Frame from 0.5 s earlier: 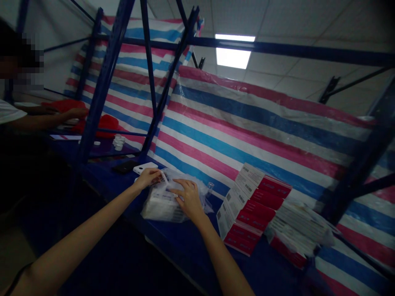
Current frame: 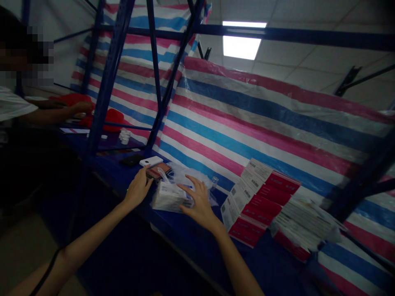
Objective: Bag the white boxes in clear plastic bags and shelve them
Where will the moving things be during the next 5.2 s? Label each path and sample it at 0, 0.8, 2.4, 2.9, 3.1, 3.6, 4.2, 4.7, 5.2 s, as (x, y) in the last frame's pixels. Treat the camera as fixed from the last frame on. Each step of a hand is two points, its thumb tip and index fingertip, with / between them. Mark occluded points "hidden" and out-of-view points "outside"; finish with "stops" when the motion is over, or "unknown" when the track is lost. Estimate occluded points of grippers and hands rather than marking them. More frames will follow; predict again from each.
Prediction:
clear plastic bag of white boxes: (170, 197) (166, 200) outside outside outside (333, 262) (342, 183) (309, 201) (308, 197)
left hand: (153, 176)/(152, 165) (186, 237)/(169, 207) outside/(232, 288) outside outside (308, 256)/(311, 259) (297, 295)/outside outside outside
right hand: (179, 206)/(177, 184) (177, 225)/(183, 176) outside outside outside (334, 282)/(360, 255) (351, 196)/(361, 175) (312, 202)/(303, 184) (308, 197)/(317, 181)

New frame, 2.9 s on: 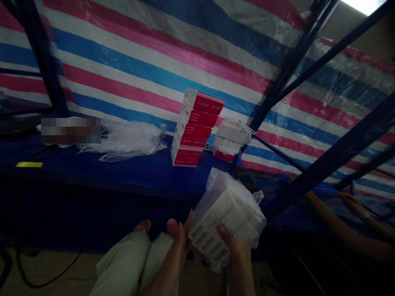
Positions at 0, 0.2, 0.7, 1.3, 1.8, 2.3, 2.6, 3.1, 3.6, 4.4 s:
clear plastic bag of white boxes: (226, 220) (220, 220) (235, 154) (257, 100) (237, 123) (237, 120) (238, 121) (240, 122) (242, 121) (237, 120)
left hand: (185, 227)/(193, 211) (189, 207)/(202, 205) (223, 157)/(226, 159) (218, 182)/(218, 184) (217, 190)/(218, 189) (218, 189)/(219, 190) (218, 190)/(220, 191) (218, 191)/(222, 189) (219, 192)/(223, 190) (218, 187)/(220, 188)
right hand: (216, 223)/(223, 211) (211, 226)/(223, 213) (231, 165)/(248, 143) (260, 108)/(268, 87) (237, 122)/(234, 110) (236, 119)/(243, 104) (243, 119)/(255, 108) (246, 118)/(253, 113) (247, 118)/(254, 114) (267, 136)/(271, 131)

